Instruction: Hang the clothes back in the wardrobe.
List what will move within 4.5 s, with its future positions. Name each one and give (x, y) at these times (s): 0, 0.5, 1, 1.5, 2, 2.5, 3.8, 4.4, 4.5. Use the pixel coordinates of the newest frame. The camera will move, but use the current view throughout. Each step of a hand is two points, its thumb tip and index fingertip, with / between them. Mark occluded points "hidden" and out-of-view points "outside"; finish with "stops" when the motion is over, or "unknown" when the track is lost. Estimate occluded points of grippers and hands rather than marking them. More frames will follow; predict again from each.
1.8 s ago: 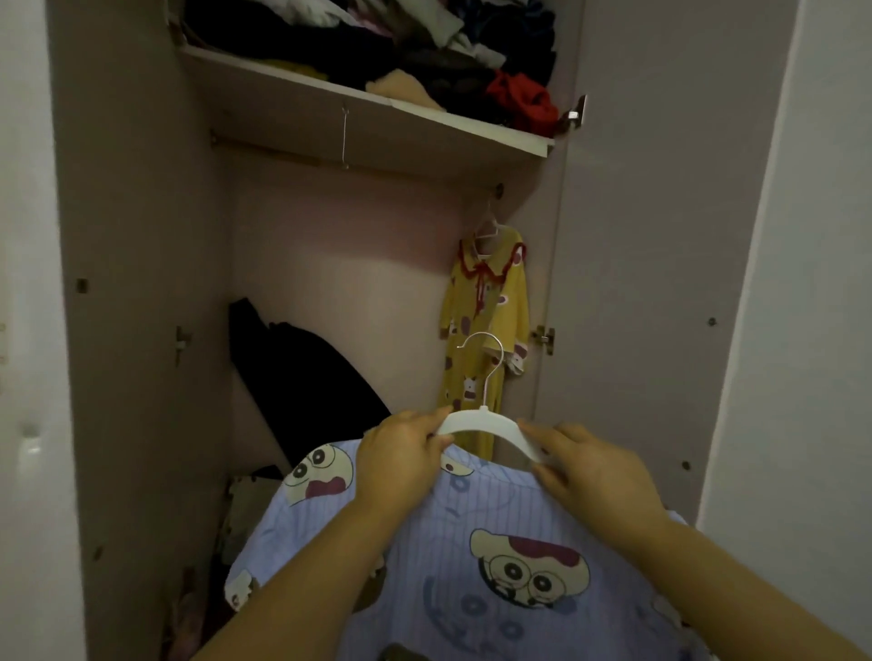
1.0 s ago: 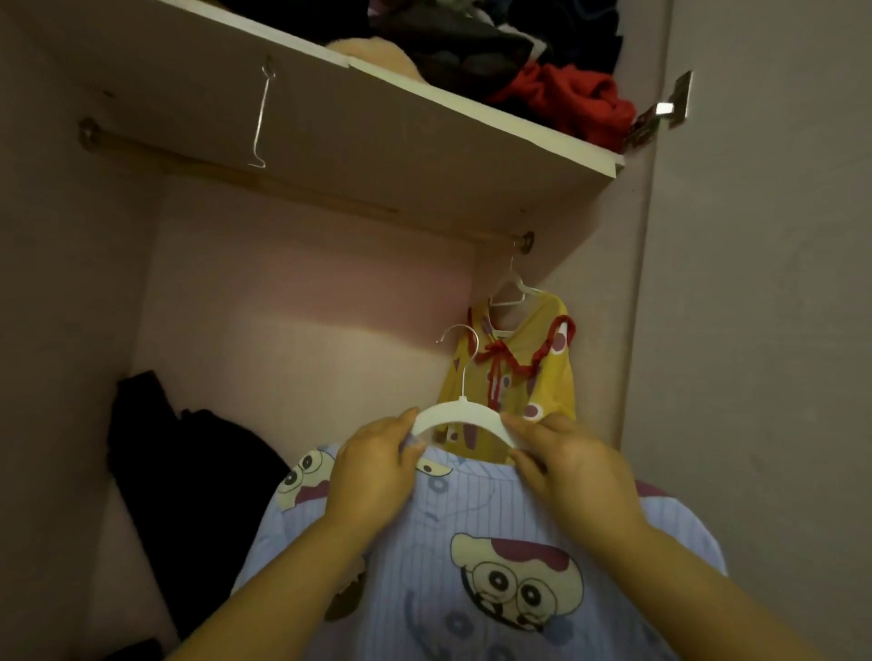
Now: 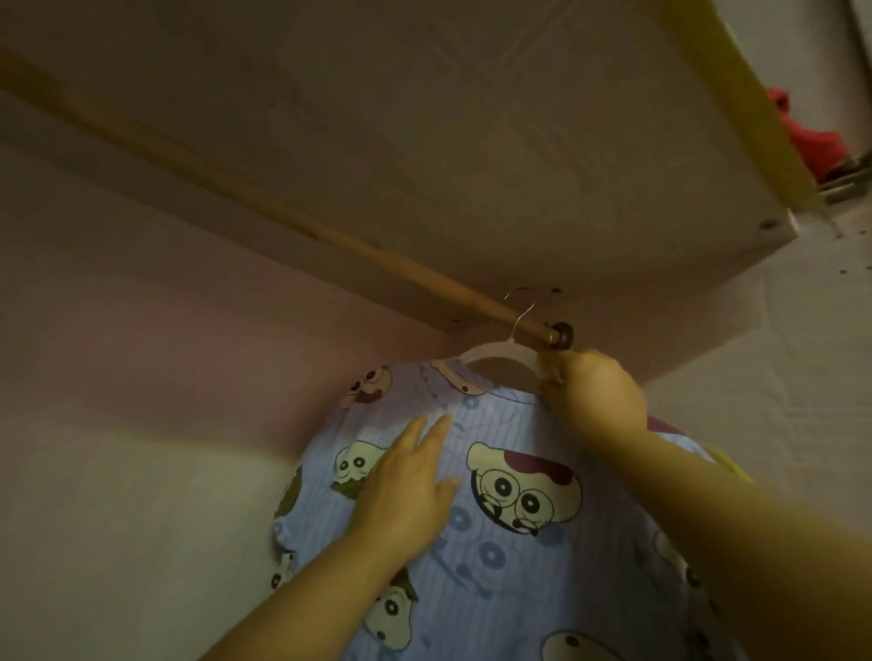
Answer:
lavender cartoon-print nightshirt on hanger: (497, 545) outside stops
left hand: (459, 463)/(444, 397) (448, 570)/(441, 496) outside unknown
right hand: (548, 374)/(545, 379) (543, 505)/(523, 457) unknown

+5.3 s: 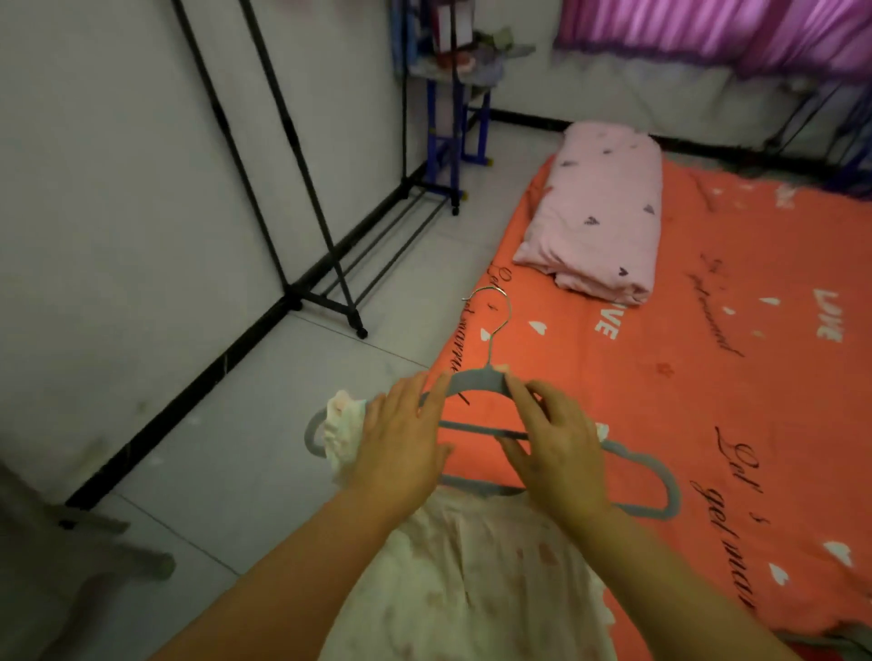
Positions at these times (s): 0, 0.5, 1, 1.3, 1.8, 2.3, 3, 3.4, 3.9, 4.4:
white sleeveless patterned dress on hanger: (470, 586) outside hidden hidden hidden hidden hidden hidden hidden hidden

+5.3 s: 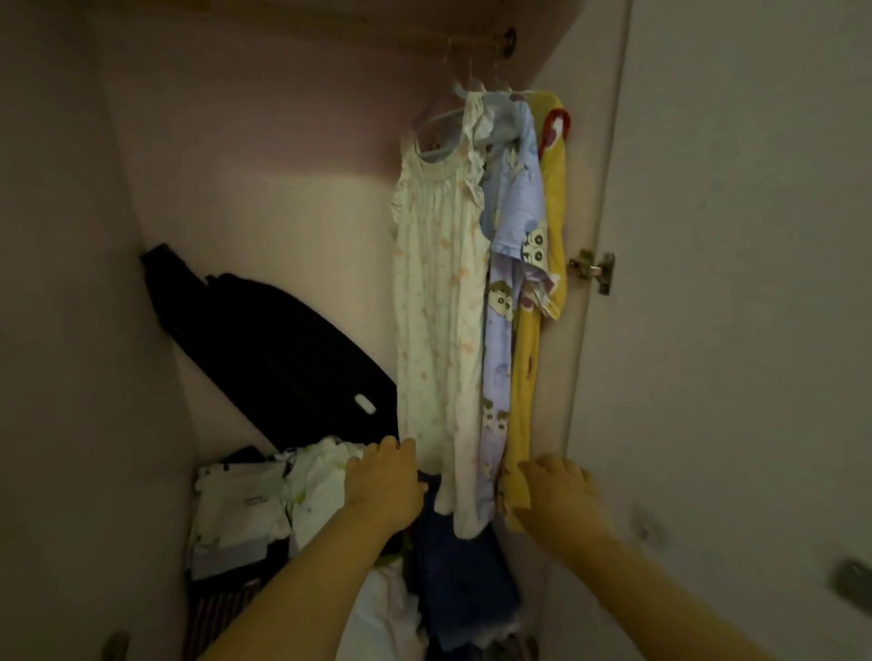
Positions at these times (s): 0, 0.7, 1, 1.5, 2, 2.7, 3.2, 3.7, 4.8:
left hand: (425, 470)/(414, 438) outside unknown

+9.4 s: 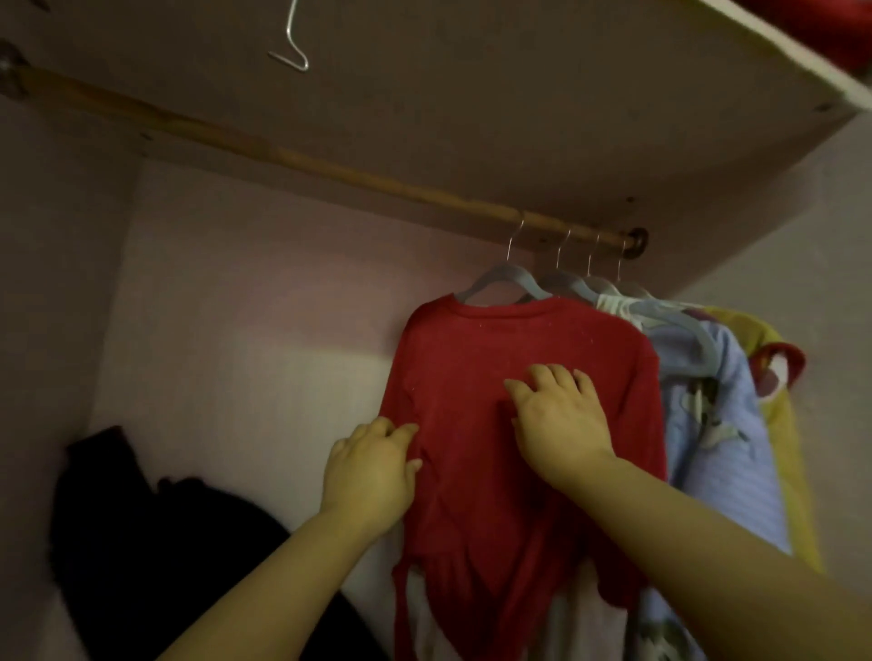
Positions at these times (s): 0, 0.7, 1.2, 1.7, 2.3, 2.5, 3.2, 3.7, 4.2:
left hand: (420, 444)/(416, 404) outside unknown
right hand: (515, 406)/(503, 369) outside unknown

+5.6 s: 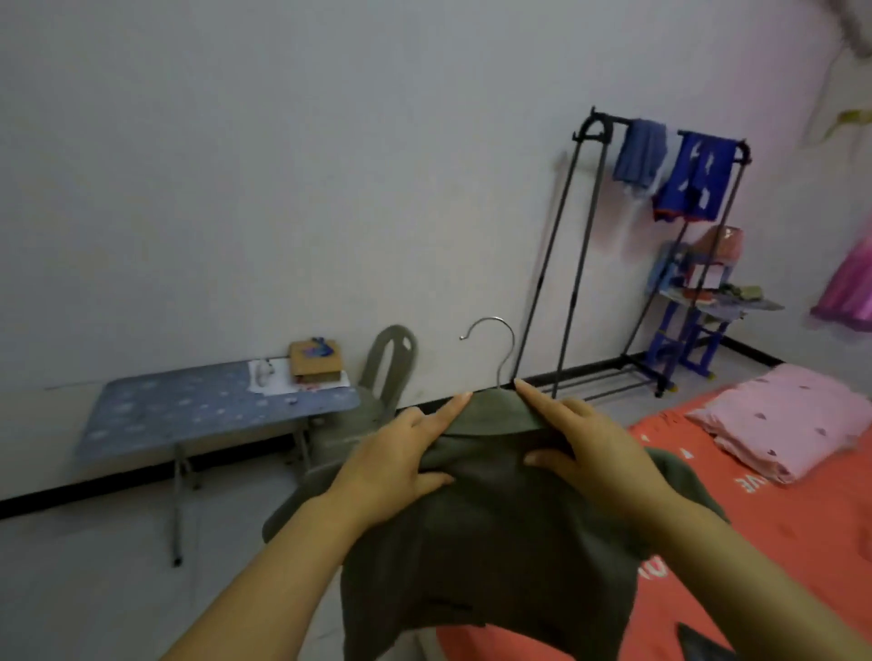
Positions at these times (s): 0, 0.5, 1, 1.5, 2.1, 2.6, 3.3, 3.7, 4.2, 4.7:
olive green collared shirt on hanger: (490, 525) (29, 494) outside outside hidden hidden hidden hidden hidden hidden
left hand: (463, 471)/(463, 387) outside outside unknown
right hand: (518, 451)/(521, 373) (20, 389)/outside outside outside unknown

